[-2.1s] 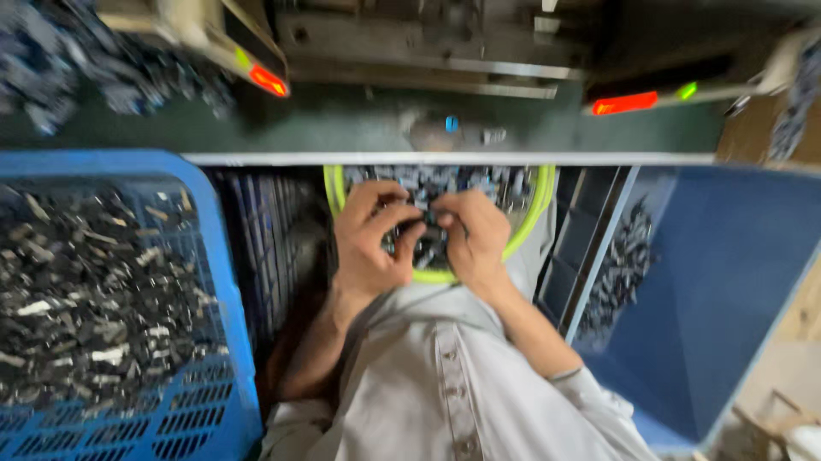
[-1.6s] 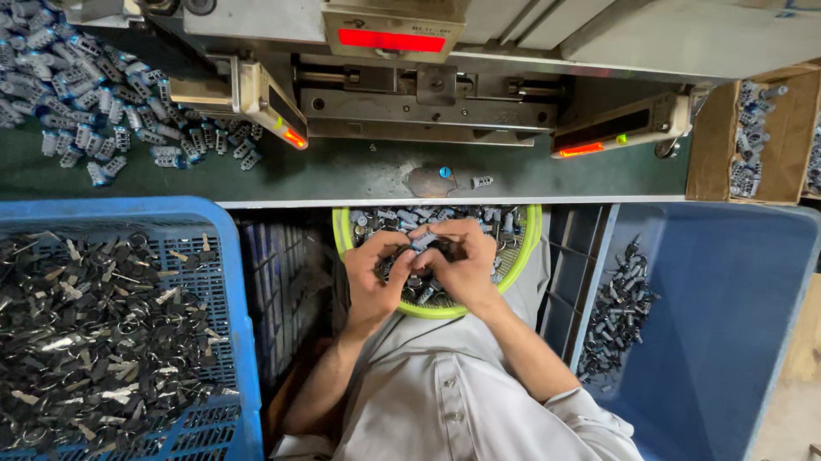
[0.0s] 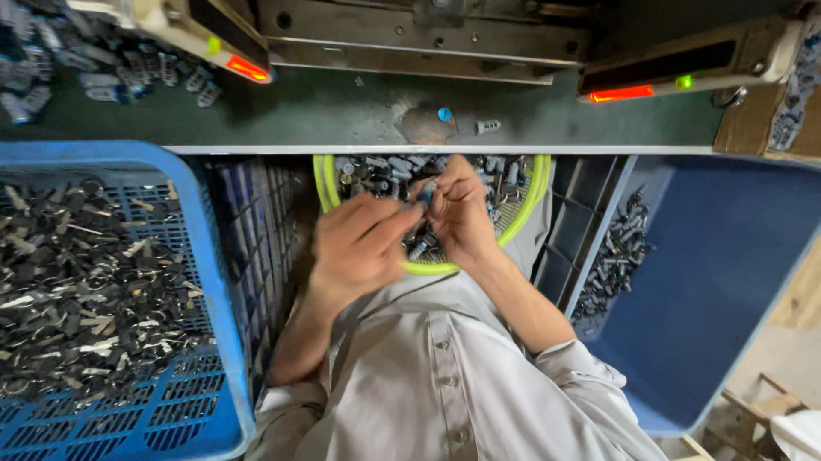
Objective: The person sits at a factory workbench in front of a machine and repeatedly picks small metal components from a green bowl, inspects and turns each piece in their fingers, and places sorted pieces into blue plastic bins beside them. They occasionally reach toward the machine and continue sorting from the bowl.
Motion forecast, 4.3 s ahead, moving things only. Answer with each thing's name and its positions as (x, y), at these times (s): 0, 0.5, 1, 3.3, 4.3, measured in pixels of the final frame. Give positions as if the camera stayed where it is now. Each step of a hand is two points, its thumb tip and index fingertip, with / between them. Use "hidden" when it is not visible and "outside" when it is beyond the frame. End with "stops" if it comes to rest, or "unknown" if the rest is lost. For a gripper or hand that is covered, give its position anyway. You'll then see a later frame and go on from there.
left hand: (400, 234)/(411, 224) (409, 219)/(407, 204) (466, 209)/(454, 201) (374, 176)/(374, 181) (368, 205)/(371, 214)

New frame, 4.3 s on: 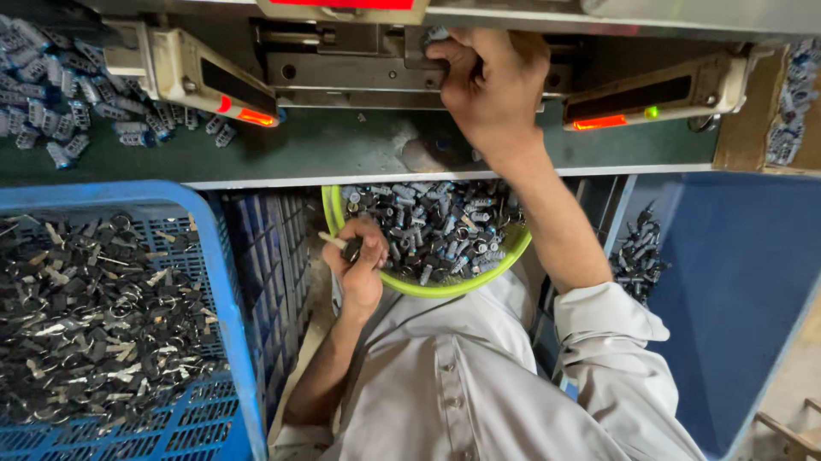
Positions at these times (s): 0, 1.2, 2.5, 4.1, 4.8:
left hand: (372, 236)/(374, 245) (406, 251)/(397, 240) (465, 230)/(457, 217) (205, 305)/(204, 279) (393, 241)/(391, 234)
right hand: (462, 43)/(454, 41) (425, 251)/(425, 241) (479, 128)/(463, 115) (463, 203)/(499, 194) unknown

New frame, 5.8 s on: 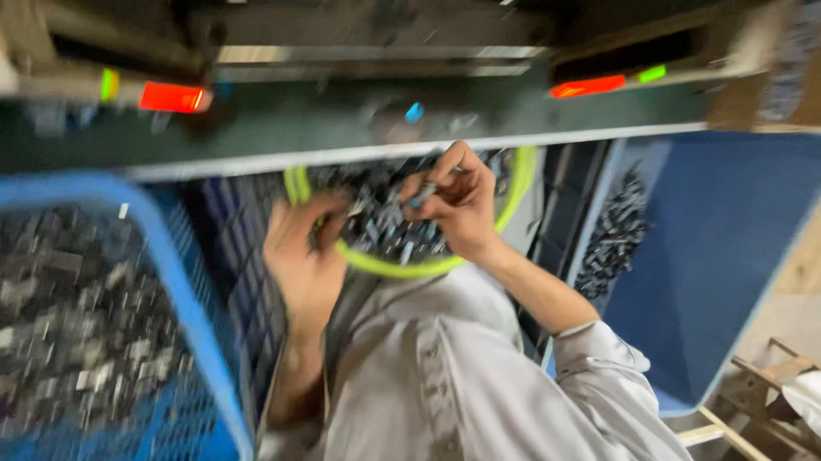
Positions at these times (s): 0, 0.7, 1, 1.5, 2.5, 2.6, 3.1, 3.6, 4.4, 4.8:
black-headed keys: hidden hidden (341, 225) (328, 243) hidden hidden hidden hidden hidden hidden
grey lock cylinder: hidden hidden hidden hidden hidden hidden hidden (402, 224) (437, 53) hidden
black-headed keys: hidden hidden hidden hidden hidden hidden (354, 220) (365, 239) hidden hidden
left hand: (333, 221)/(337, 214) (294, 221)/(311, 223) (340, 230)/(320, 216) (329, 239)/(335, 214) (349, 231)/(338, 219) (355, 218)/(345, 208) (354, 219)/(351, 205) (389, 235)/(386, 226) (335, 232)/(359, 225) (339, 236)/(365, 232)
right hand: (417, 194)/(440, 172) (390, 127)/(374, 92) (374, 224)/(370, 215) (362, 224)/(372, 208) (458, 95)/(444, 84) (452, 146)/(428, 142) (412, 214)/(401, 204) (418, 220)/(419, 207) (446, 68)/(459, 69) (449, 32)/(430, 27)

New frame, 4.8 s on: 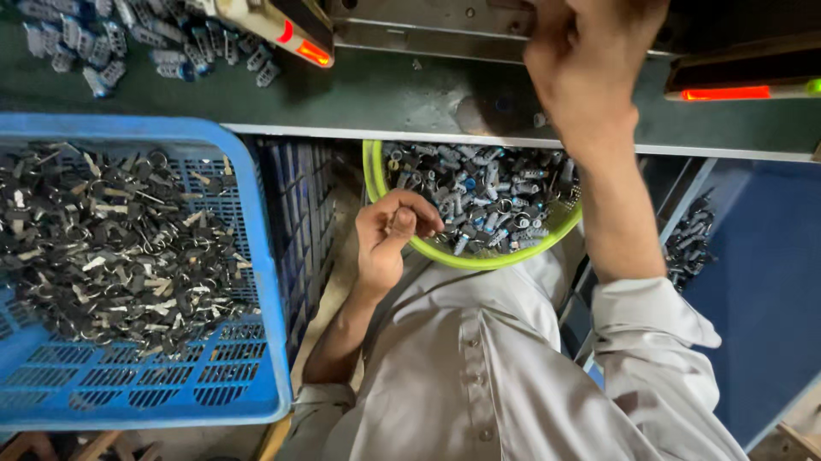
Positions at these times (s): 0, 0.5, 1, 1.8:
grey lock cylinder: hidden (446, 202) (474, 188) hidden
left hand: (406, 217)/(427, 218) (447, 208)/(439, 192) (446, 232)/(438, 217) (451, 212)/(442, 199)
right hand: (562, 20)/(546, 12) (475, 210)/(463, 203) (470, 190)/(493, 173) (552, 86)/(541, 73)

